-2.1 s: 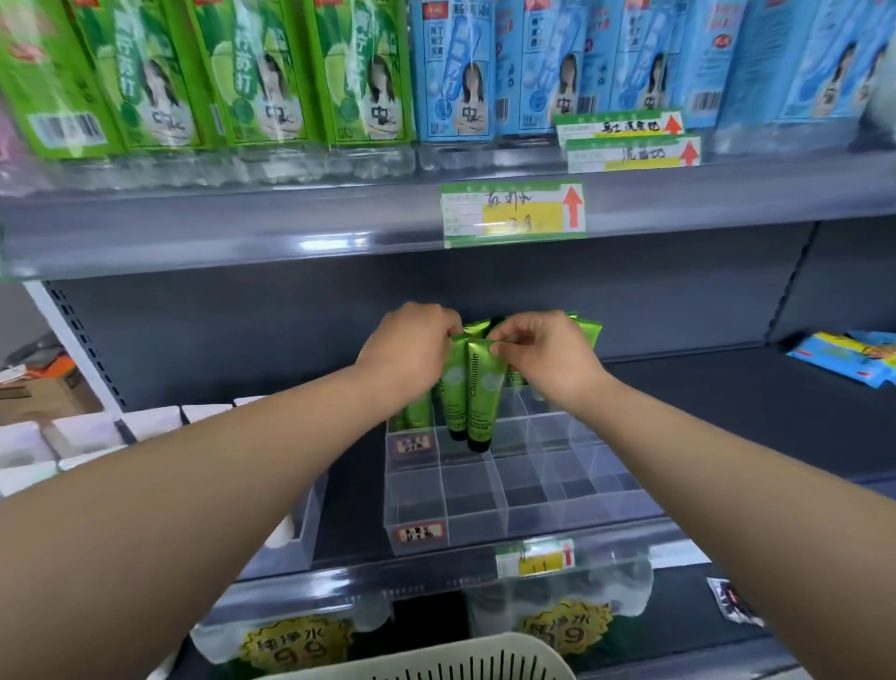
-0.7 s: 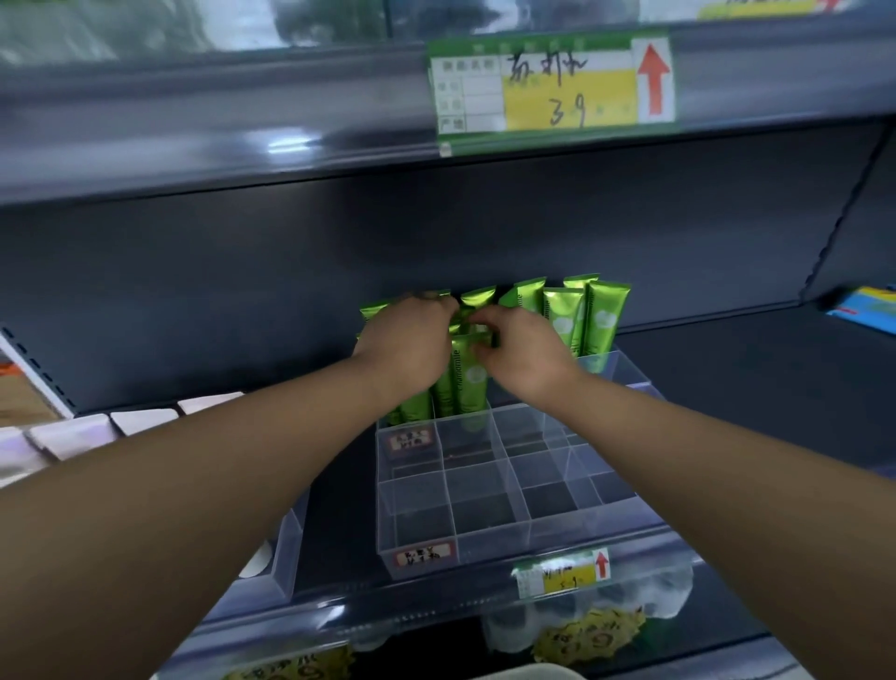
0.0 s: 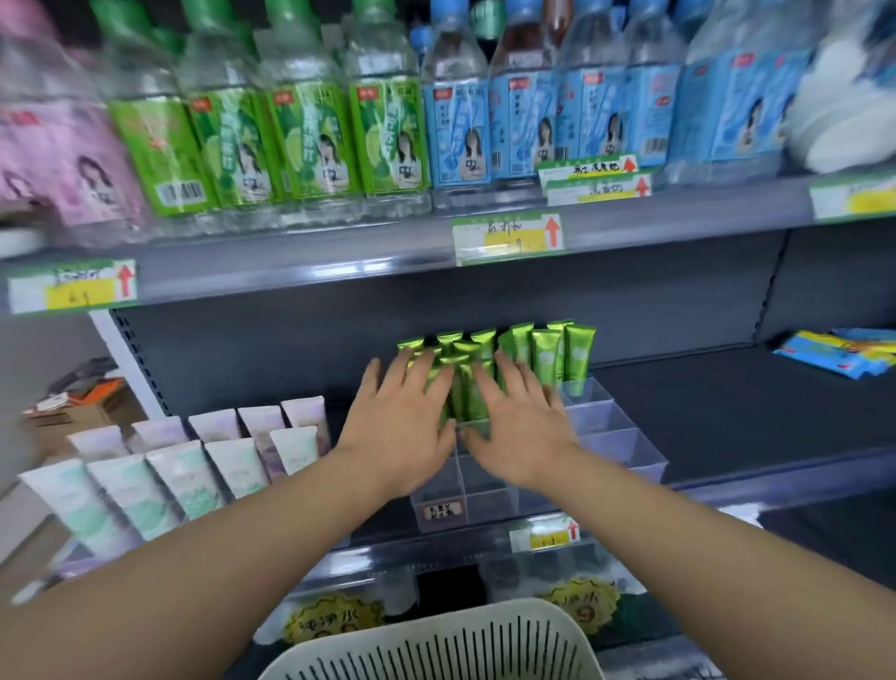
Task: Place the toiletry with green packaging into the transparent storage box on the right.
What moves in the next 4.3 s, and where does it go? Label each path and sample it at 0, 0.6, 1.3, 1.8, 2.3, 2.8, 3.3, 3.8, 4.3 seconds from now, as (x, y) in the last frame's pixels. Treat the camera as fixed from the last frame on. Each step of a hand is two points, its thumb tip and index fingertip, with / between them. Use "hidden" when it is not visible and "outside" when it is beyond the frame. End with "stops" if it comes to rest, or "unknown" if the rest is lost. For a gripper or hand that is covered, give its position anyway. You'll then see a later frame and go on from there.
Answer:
green tube with black cap: hidden outside outside outside outside outside outside outside (453, 670)
green tube with black cap: hidden outside outside outside outside outside outside outside (514, 668)
left hand: (454, 415)/(449, 357) (427, 597)/(405, 497) outside/(397, 672) outside outside outside outside outside (452, 631)/(455, 612)
right hand: (460, 424)/(475, 356) (443, 593)/(464, 484) outside/(474, 668) outside outside outside outside outside (527, 621)/(530, 632)

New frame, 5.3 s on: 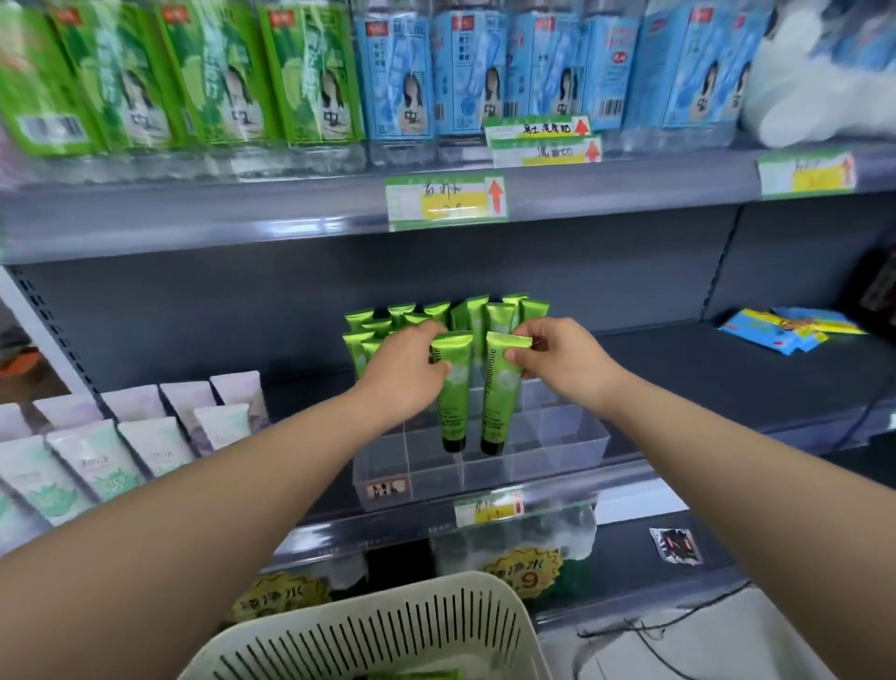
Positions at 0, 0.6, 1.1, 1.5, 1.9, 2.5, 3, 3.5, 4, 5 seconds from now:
green tube with black cap: (454, 391) (453, 338) (450, 358) (448, 366) stops
green tube with black cap: (500, 393) (478, 339) (473, 355) (470, 363) stops
left hand: (449, 356)/(448, 321) (446, 317)/(454, 305) (445, 334)/(452, 311) (439, 342)/(446, 328) (443, 339)/(446, 319) (418, 383)/(415, 336) (373, 529)/(365, 452) outside/(349, 619) outside outside
right hand: (506, 351)/(507, 351) (485, 308)/(485, 311) (477, 329)/(473, 327) (473, 338)/(468, 335) (481, 344)/(479, 313) (434, 396)/(442, 337) (398, 545)/(405, 458) outside/(395, 613) outside outside

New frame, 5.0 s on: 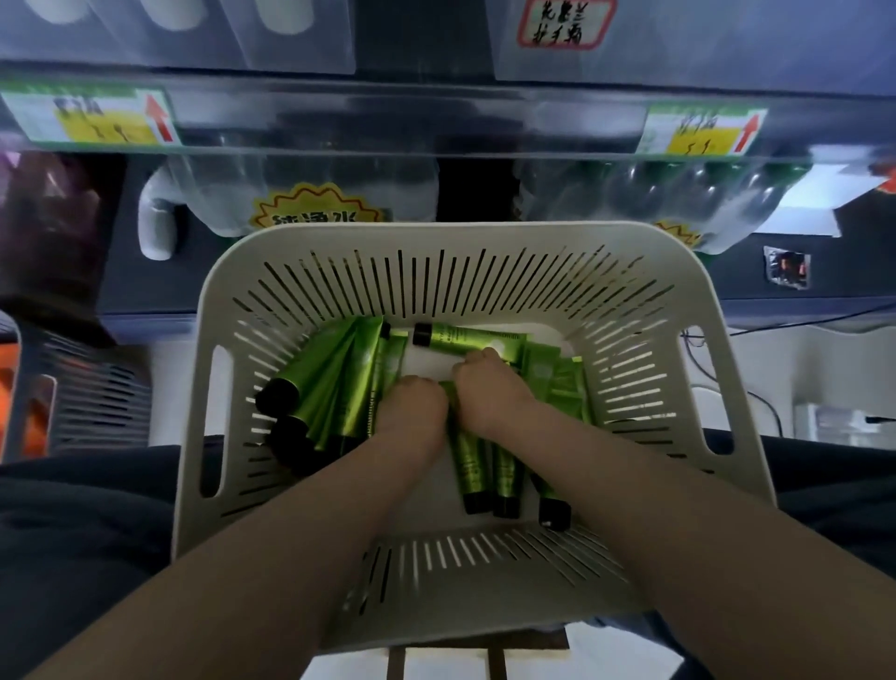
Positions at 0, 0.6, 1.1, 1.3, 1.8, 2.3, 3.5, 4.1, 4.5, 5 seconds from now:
green tube with black cap: hidden (393, 484) (401, 478) (417, 483) (604, 429) outside outside outside outside outside
green tube with black cap: (468, 456) (471, 458) (493, 445) (515, 439) (657, 379) outside outside outside outside outside
left hand: (423, 409)/(426, 411) (432, 416)/(422, 424) (407, 410)/(422, 404) (414, 399)/(437, 394) (562, 281)/(591, 256) outside outside outside outside outside
right hand: (460, 397)/(459, 383) (454, 416)/(450, 387) (490, 408)/(486, 385) (517, 397)/(512, 371) (682, 321)/(696, 297) outside outside outside outside outside

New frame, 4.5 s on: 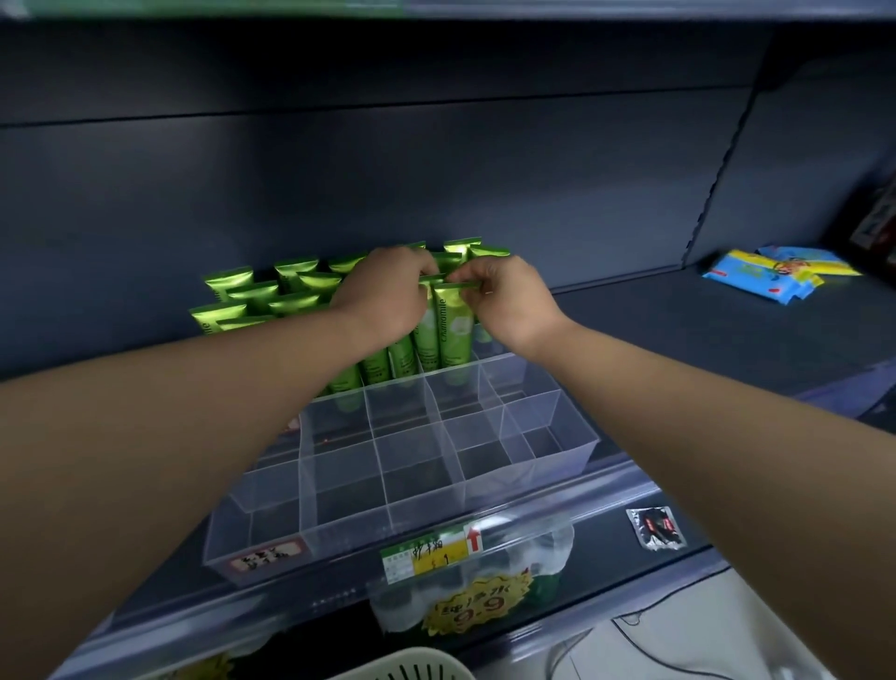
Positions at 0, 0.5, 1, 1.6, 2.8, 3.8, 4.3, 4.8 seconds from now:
left hand: (418, 283)/(433, 265) (404, 301)/(427, 261) (312, 473)/(319, 338) outside outside outside outside outside
right hand: (469, 289)/(447, 280) (445, 320)/(442, 258) (354, 476)/(369, 332) outside outside outside outside outside

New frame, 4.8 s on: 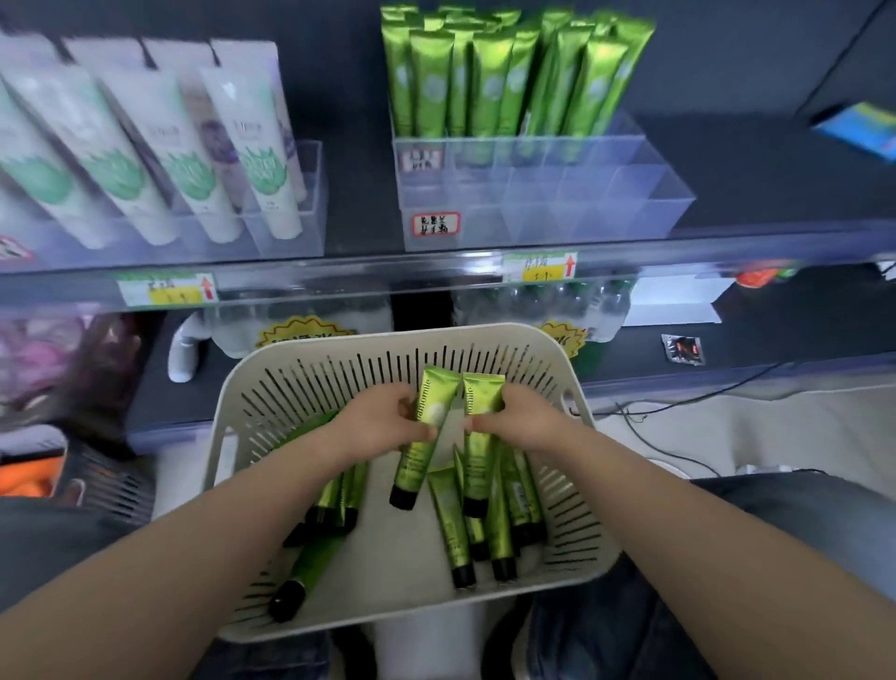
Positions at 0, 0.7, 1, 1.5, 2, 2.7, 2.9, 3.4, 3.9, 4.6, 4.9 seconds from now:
green tube with black cap: (423, 437) (554, 273) (604, 188) (643, 80) (653, 22) (605, 99) (602, 100) (615, 86) stops
green tube with black cap: (480, 443) (579, 297) (636, 220) (657, 139) (669, 68) (619, 113) (617, 110) (624, 101) stops
left hand: (437, 435)/(427, 423) (577, 247)/(559, 238) (632, 154)/(597, 99) (665, 55)/(651, 23) (669, 4)/outside (610, 69)/(617, 51) (608, 66)/(616, 47) (618, 56)/(634, 8) (616, 59)/outside (513, 203)/(510, 104) (443, 314)/(440, 225)
right hand: (459, 420)/(473, 416) (607, 252)/(620, 260) (676, 161)/(682, 171) (692, 70)/(691, 79) (698, 20)/(697, 24) (645, 84)/(637, 83) (641, 85)/(639, 81) (651, 76)/(665, 44) (620, 85)/(651, 18) (524, 229)/(549, 107) (489, 334)/(502, 230)

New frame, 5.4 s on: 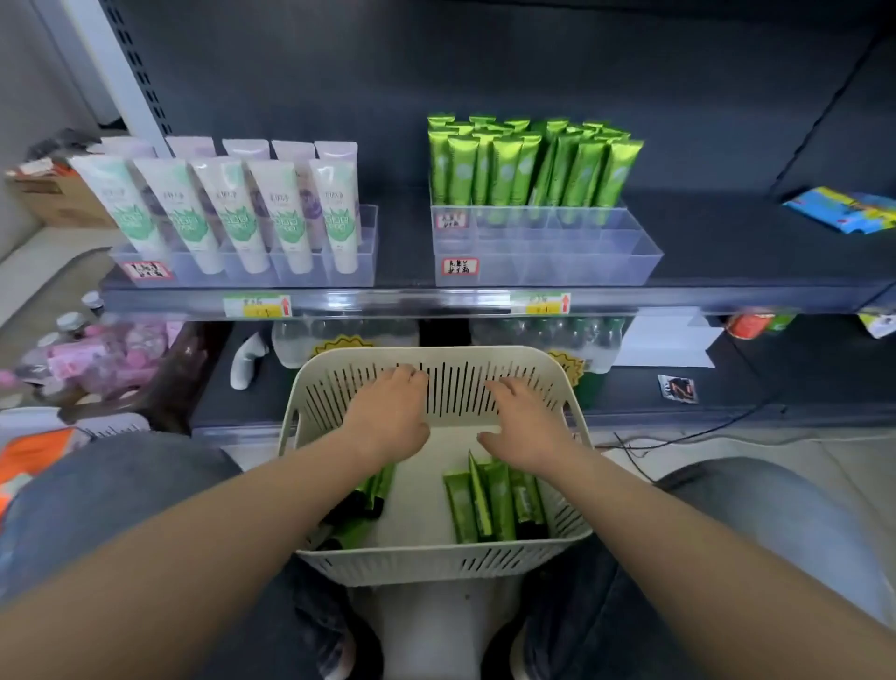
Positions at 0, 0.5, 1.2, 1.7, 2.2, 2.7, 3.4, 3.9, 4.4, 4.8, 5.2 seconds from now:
green tube with black cap: (461, 506) (461, 506) (461, 518) (458, 517) (454, 508) (439, 476) (467, 391) (460, 296) (447, 161) (452, 117) (447, 145)
green tube with black cap: (479, 495) (479, 495) (481, 507) (481, 507) (482, 505) (475, 462) (509, 405) (507, 304) (485, 191) (477, 134) (468, 156)
left hand: (426, 419)/(425, 378) (442, 467)/(436, 438) (464, 477)/(461, 464) (461, 489)/(454, 469) (451, 483)/(450, 456) (436, 460)/(446, 450) (461, 370)/(475, 355) (457, 281)/(464, 266) (449, 150)/(449, 127) (449, 109)/(453, 90) (442, 134)/(448, 115)
right hand: (476, 434)/(482, 379) (491, 458)/(488, 427) (476, 462)/(478, 464) (478, 468)/(479, 471) (486, 469)/(485, 472) (491, 452)/(481, 428) (522, 373)/(518, 386) (508, 289)/(503, 293) (480, 145)/(488, 154) (485, 99)/(488, 105) (474, 128)/(478, 130)

